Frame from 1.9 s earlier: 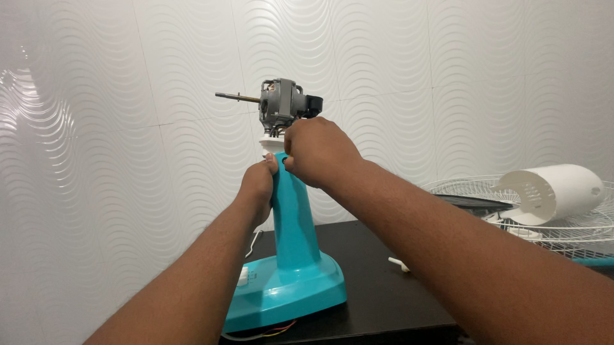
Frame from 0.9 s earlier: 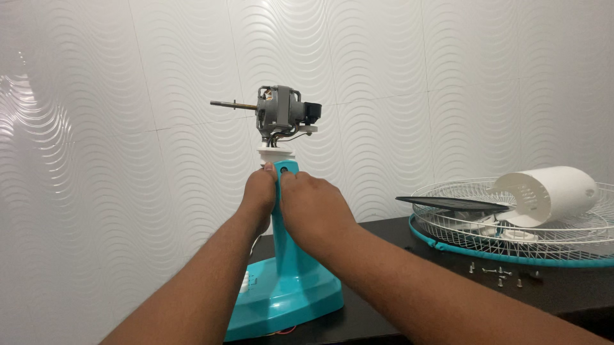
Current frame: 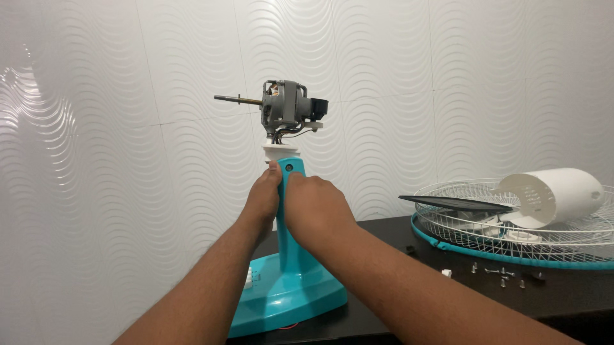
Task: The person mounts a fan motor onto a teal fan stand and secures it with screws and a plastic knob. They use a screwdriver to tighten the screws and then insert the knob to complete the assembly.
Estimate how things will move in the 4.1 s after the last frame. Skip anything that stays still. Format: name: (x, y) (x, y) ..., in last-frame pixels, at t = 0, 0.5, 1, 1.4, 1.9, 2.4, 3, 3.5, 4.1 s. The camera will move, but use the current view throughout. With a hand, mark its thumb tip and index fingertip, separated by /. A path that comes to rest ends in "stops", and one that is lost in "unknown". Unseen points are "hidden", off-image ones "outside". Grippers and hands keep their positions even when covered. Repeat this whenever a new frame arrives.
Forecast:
yellow screwdriver: hidden hidden hidden hidden (319, 206) (350, 210) (361, 257) stops
white plastic gear shaft: (404, 267) (404, 267) (404, 267) (404, 267) (404, 267) hidden hidden (398, 258) (395, 244)
right hand: (300, 203)/(303, 198) (298, 204)/(303, 195) (297, 207)/(299, 199) (296, 208)/(298, 198) (303, 177)/(310, 189) (356, 208)/(363, 213) (367, 252)/(378, 240) (398, 262)/(405, 253) (394, 246)/(400, 239)

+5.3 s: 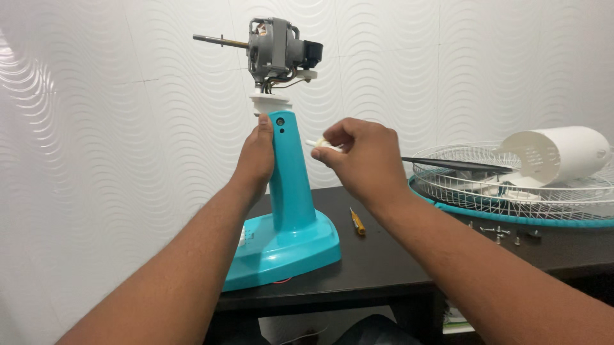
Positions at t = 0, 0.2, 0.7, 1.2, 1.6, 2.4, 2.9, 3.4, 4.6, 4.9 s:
white plastic gear shaft: (323, 145) (300, 136) (321, 110) (402, 217) (400, 224) stops
white wing knob with bolt: hidden hidden hidden hidden hidden (413, 199) (293, 115) (289, 125) (281, 133) (285, 124)
right hand: (318, 153)/(329, 140) (292, 141)/(304, 132) (311, 118)/(325, 109) (395, 221)/(409, 217) (433, 222)/(428, 214) (418, 192)/(423, 196) (292, 127)/(296, 122) (290, 134)/(293, 130) (293, 138)/(298, 130) (280, 142)/(301, 163)

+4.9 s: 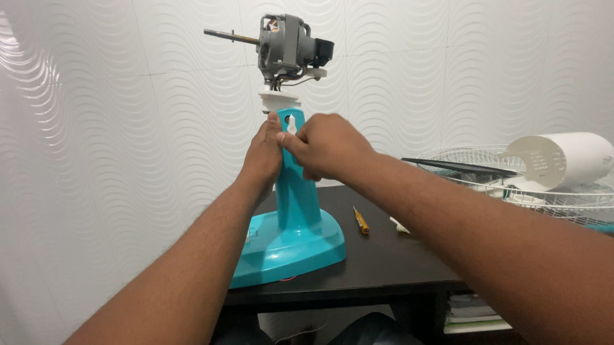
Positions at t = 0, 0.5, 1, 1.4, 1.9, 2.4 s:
left hand: (271, 114)/(290, 125) (270, 117)/(281, 124) (270, 115)/(288, 128) (268, 117)/(287, 126) (268, 122)/(279, 117) (268, 118)/(287, 127)
right hand: (285, 143)/(304, 164) (292, 145)/(302, 144) (299, 129)/(304, 124) (291, 145)/(305, 142) (296, 140)/(274, 133) (288, 124)/(299, 133)

